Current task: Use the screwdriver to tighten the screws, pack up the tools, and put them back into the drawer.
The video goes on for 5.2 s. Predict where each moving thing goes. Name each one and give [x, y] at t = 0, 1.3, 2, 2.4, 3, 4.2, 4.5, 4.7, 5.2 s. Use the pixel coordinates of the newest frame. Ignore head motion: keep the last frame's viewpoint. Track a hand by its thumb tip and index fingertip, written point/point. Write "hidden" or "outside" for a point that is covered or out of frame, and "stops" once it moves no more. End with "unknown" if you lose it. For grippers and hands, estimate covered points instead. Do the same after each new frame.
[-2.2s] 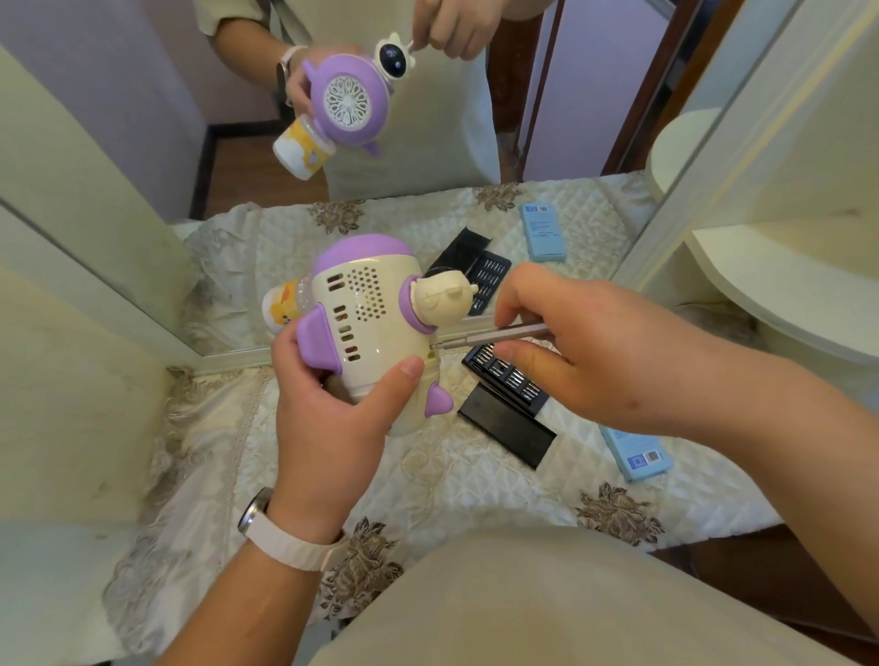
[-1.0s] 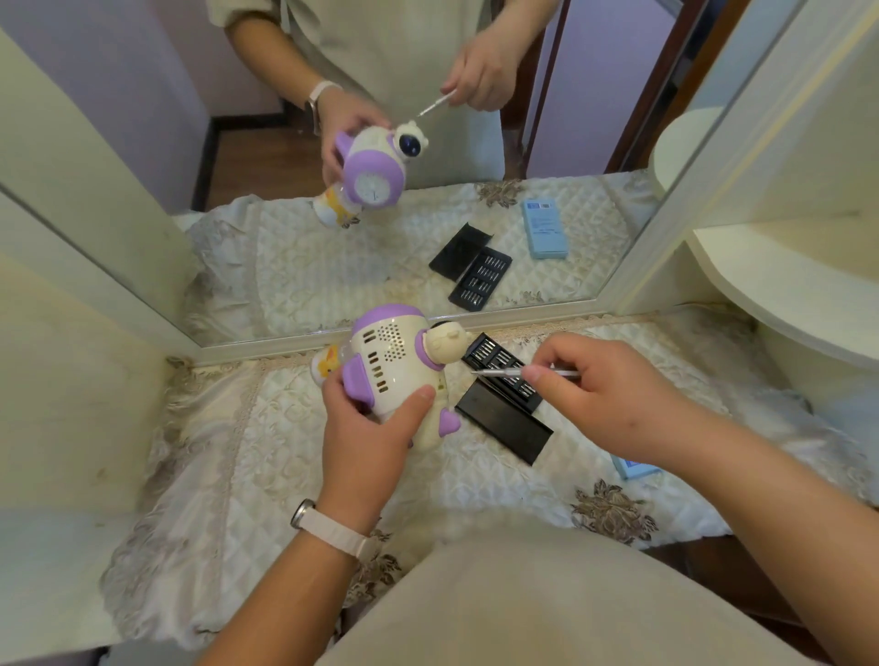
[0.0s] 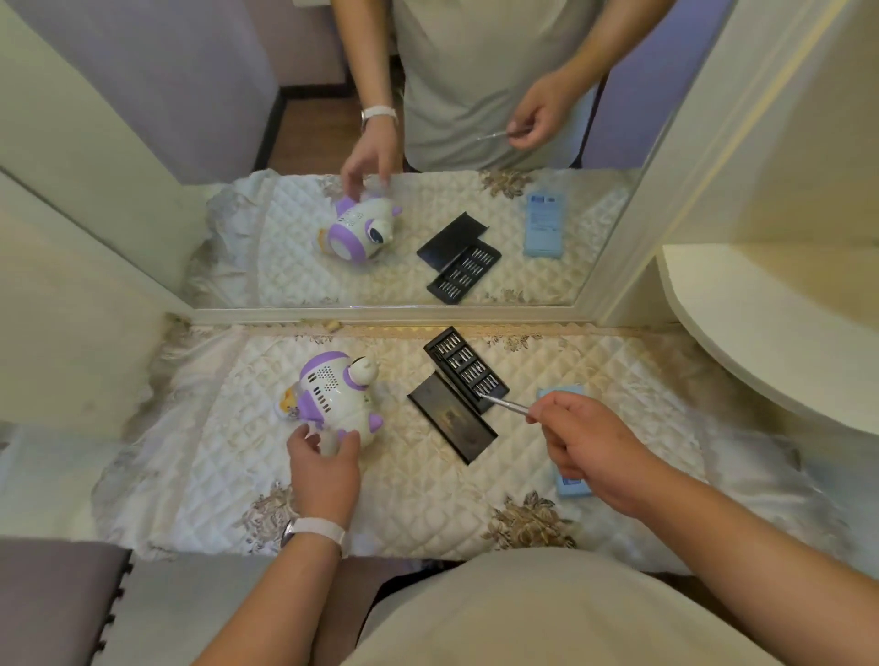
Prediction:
silver screwdriver: [515, 406] [531, 414] [528, 402] [464, 386] [444, 365] [442, 374] [454, 376] [455, 390] [374, 414]
small screwdriver bit: [483, 397] [525, 370] [544, 349] hidden hidden hidden hidden hidden hidden
black screwdriver bit tray: [466, 369] [466, 369] [466, 369] [466, 369] [466, 369] [467, 371] [471, 379] [475, 395] [394, 418]
left hand: [355, 431]/[312, 425] [526, 403]/[537, 406] [523, 408]/[533, 405] [465, 391]/[466, 393] [448, 367]/[449, 373] [451, 366]/[441, 360] [458, 370]/[450, 366] [469, 393]/[468, 381] [388, 417]/[387, 406]
right hand: [538, 414]/[528, 425] [544, 377]/[538, 381] [542, 355]/[545, 358] [512, 364]/[510, 364] [461, 356]/[461, 357] [459, 355]/[465, 342] [469, 362]/[469, 351] [474, 377]/[472, 364] [475, 415]/[480, 405]

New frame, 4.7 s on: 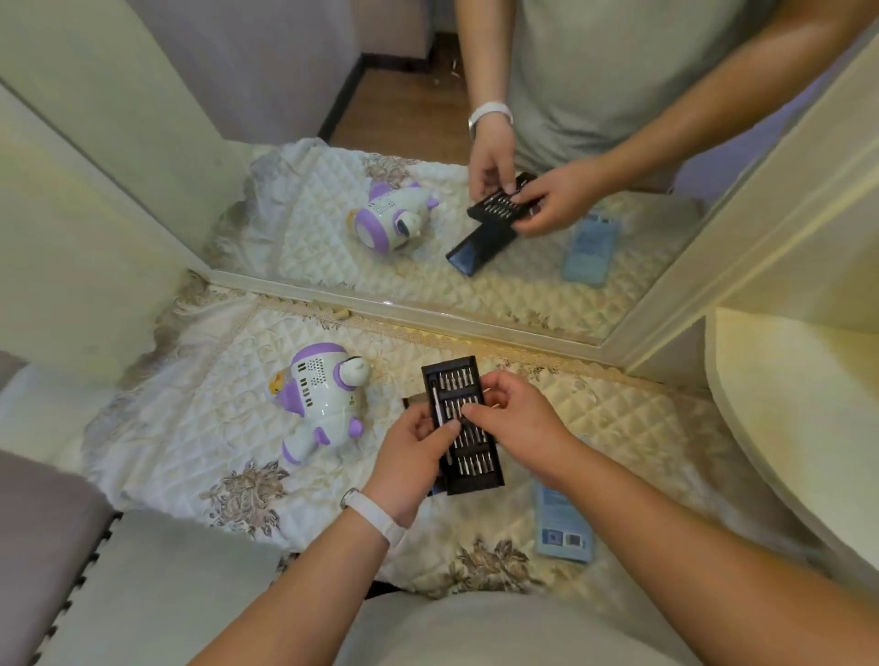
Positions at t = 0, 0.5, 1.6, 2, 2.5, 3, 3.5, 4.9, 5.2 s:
silver screwdriver: [441, 416] [348, 425] [315, 330] [303, 324] [302, 329] [305, 321] [300, 317] [300, 321] [314, 348]
black screwdriver bit tray: [463, 426] [368, 434] [333, 344] [323, 332] [325, 335] [321, 315] [320, 311] [322, 309] [320, 324]
black case sleeve: [422, 419] [422, 419] [412, 392] [418, 358] [408, 377] [394, 389] [391, 397] [383, 370] [396, 375]
left hand: [455, 423]/[457, 410] [361, 432]/[365, 419] [328, 337]/[335, 326] [318, 326]/[321, 317] [318, 328]/[320, 320] [317, 312]/[325, 307] [313, 309]/[318, 305] [327, 326]/[335, 310] [300, 309]/[289, 279]
right hand: [464, 407]/[466, 392] [461, 445]/[470, 434] [393, 438]/[391, 368] [423, 320]/[378, 329] [421, 346]/[361, 342] [359, 416]/[388, 354] [360, 430]/[387, 377] [349, 400]/[374, 350] [374, 407]/[390, 351]

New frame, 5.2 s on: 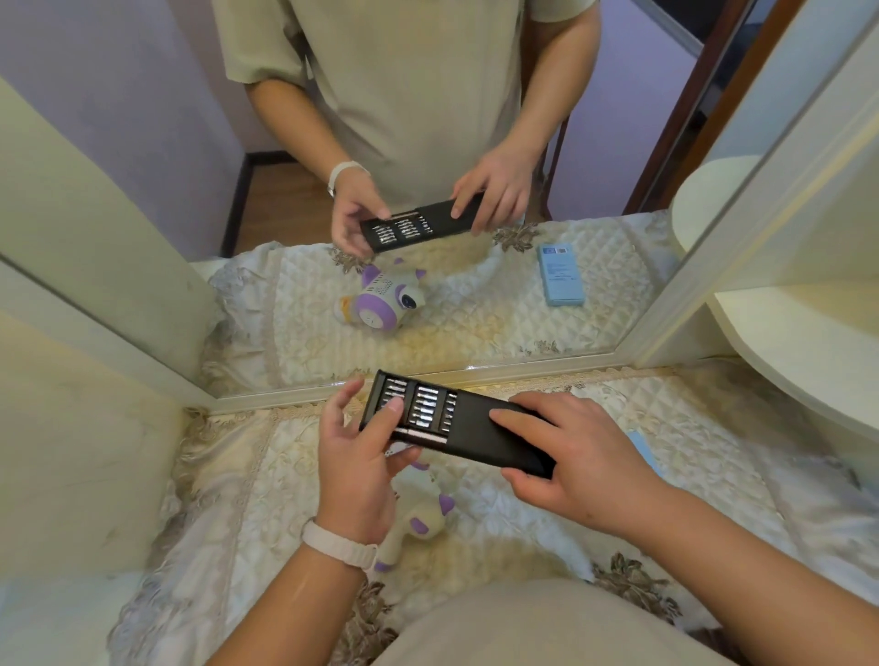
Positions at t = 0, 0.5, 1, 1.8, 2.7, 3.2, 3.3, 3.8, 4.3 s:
silver screwdriver: [422, 435] [432, 456] hidden hidden hidden hidden hidden hidden hidden
black screwdriver bit tray: [420, 411] [423, 433] hidden hidden hidden hidden hidden hidden hidden
black case sleeve: [503, 434] [524, 429] [483, 442] [542, 455] [600, 483] [589, 562] [574, 616] outside hidden
light blue box: [644, 453] [644, 453] [644, 453] [644, 453] [670, 490] [689, 519] [672, 563] outside hidden
left hand: [399, 402]/[372, 378] [402, 423]/[388, 403] [466, 437]/[444, 417] [537, 457]/[517, 425] [586, 484]/[565, 459] [578, 568]/[535, 538] [560, 624]/[519, 587] outside unknown
right hand: [507, 470]/[496, 412] [558, 407]/[559, 400] [509, 425]/[522, 405] [561, 474]/[563, 469] [646, 515]/[654, 469] [650, 528]/[637, 506] [631, 562]/[617, 542] outside unknown

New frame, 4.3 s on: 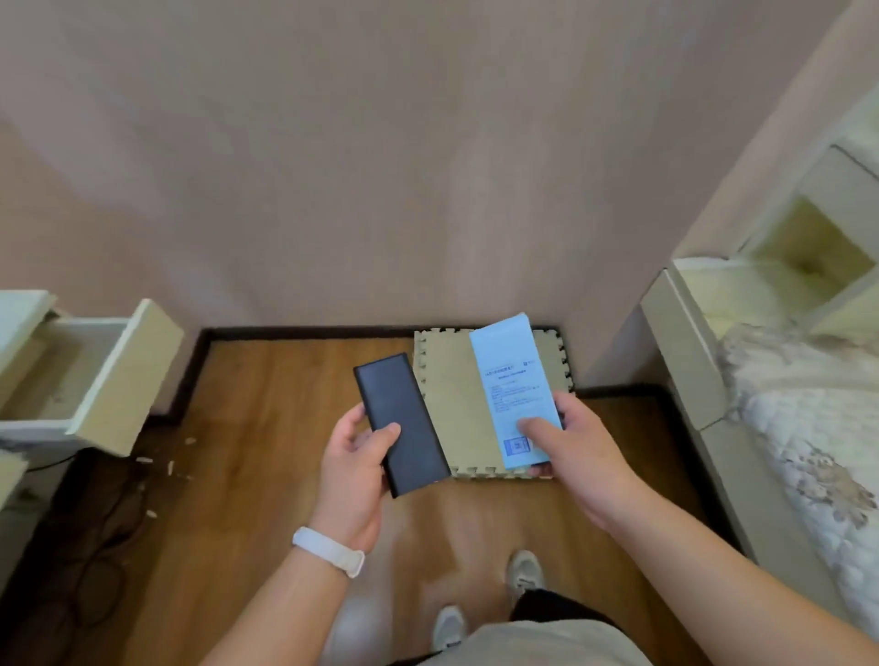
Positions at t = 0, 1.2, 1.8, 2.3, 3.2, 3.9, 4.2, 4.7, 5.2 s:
black case sleeve: [401, 424] [82, 301] outside outside outside outside stops
light blue box: [516, 391] [141, 242] outside outside outside outside stops
white desk drawer: [89, 378] [89, 378] [89, 378] [89, 378] [89, 378] [89, 378] [91, 371] [75, 372] [49, 372]
left hand: [396, 426]/[377, 398] [121, 360]/[98, 360] outside outside [69, 394]/[58, 403] [84, 373]/[77, 379] [107, 377]/[107, 384] [74, 384]/[83, 393] [26, 400]/outside
right hand: [522, 420]/[517, 407] [199, 290]/[196, 285] [40, 307]/[41, 307] [63, 313]/[68, 314] [107, 352]/[110, 356] [108, 342]/[105, 348] [122, 338]/[121, 346] [110, 338]/[105, 345] [64, 336]/[23, 332]

